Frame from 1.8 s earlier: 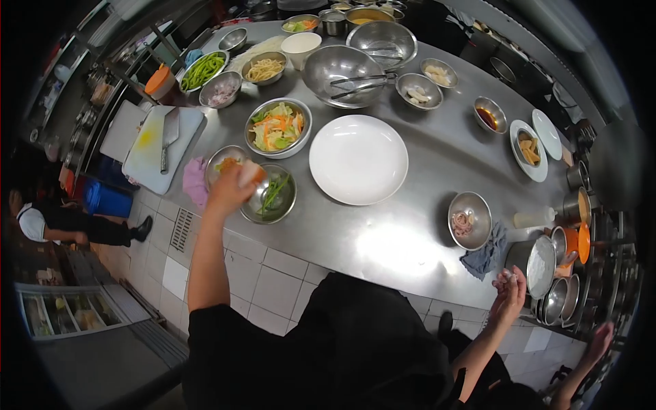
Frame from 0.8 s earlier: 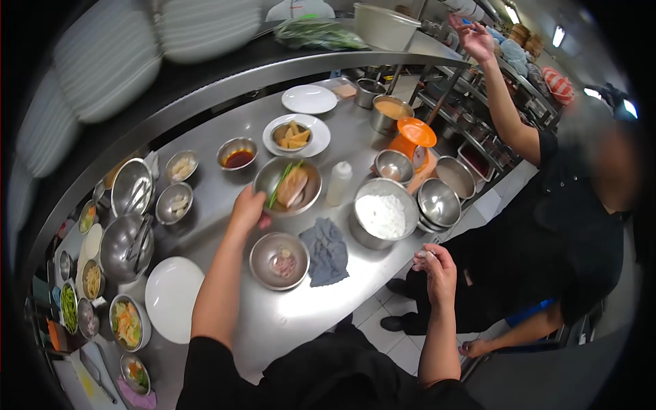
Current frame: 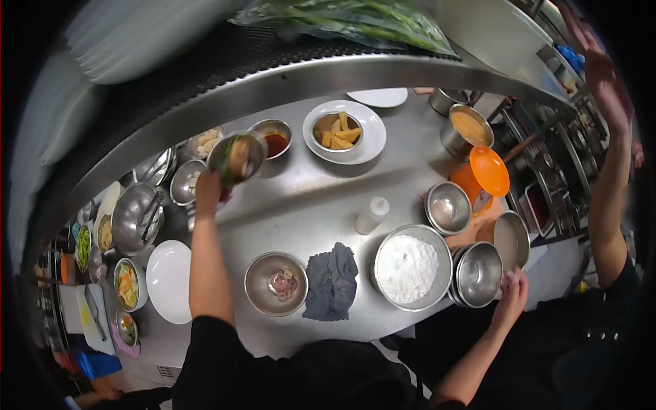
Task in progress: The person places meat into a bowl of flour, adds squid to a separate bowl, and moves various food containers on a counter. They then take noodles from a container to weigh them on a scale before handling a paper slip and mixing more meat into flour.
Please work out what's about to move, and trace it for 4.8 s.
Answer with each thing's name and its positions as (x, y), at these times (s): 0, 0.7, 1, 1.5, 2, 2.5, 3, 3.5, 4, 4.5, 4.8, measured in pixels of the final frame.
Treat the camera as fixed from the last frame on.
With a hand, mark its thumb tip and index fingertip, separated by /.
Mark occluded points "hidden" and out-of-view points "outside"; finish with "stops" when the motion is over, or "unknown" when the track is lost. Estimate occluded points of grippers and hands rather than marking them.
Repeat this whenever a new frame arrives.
piece of pork belly: (239, 157) (231, 177) stops
steel bowl with green stalks: (236, 158) (230, 179) stops
left hand: (221, 169)/(223, 175) (202, 243)/(203, 238) (332, 320)/(327, 299) (352, 294)/(347, 286) stops
right hand: (516, 274)/(517, 266) (505, 240)/(507, 233) (493, 235)/(493, 233) (486, 244)/(489, 237) (482, 245)/(486, 238) (492, 246)/(493, 239) (491, 243)/(492, 238) (493, 245)/(493, 239) (494, 244)/(495, 240) (491, 241)/(493, 231) (496, 242)/(497, 235)

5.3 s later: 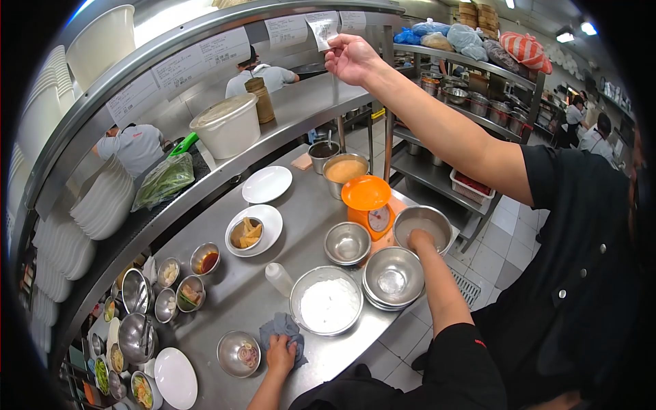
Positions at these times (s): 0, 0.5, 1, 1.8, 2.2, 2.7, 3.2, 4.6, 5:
grey-blue cloth: (282, 336) (281, 337) (281, 336) (286, 342) (288, 353) (286, 354) (293, 353) (293, 348) (293, 348)
white plate holding a bowl of yellow food pieces: (254, 231) (254, 231) (254, 231) (254, 231) (254, 231) (254, 231) (254, 231) (258, 245) (256, 277)
small empty steel bowl: (347, 243) (347, 243) (347, 243) (347, 243) (347, 243) (347, 243) (347, 243) (347, 243) (306, 205)
left hand: (295, 342)/(289, 338) (295, 342)/(289, 338) (295, 342)/(289, 338) (301, 345)/(296, 342) (281, 399)/(284, 392) outside outside (261, 269)/(256, 265) (239, 308)/(236, 303)
right hand: (412, 240)/(413, 236) (334, 36)/(336, 39) (333, 35)/(333, 37) (409, 228)/(411, 221) (363, 254)/(359, 242) (277, 351)/(277, 343) (275, 343)/(281, 341) (366, 231)/(371, 226) (330, 196)/(327, 189)

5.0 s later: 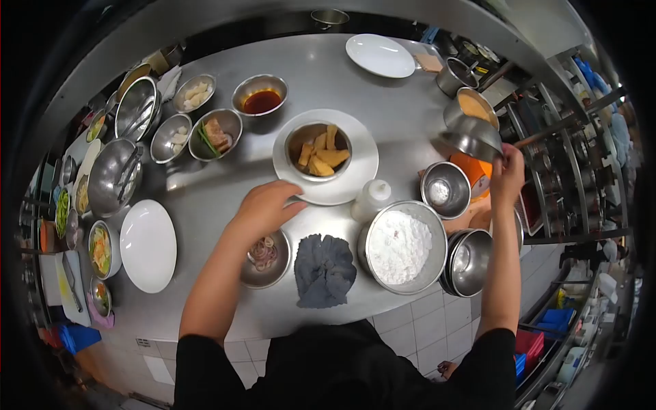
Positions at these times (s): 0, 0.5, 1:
small empty steel bowl: (474, 138) (359, 64) (274, 35)
left hand: (301, 204)/(297, 191) (197, 257)/(196, 253) (188, 256)/(194, 260)
right hand: (500, 154)/(504, 146) (354, 63)/(353, 69) (289, 38)/(286, 42)

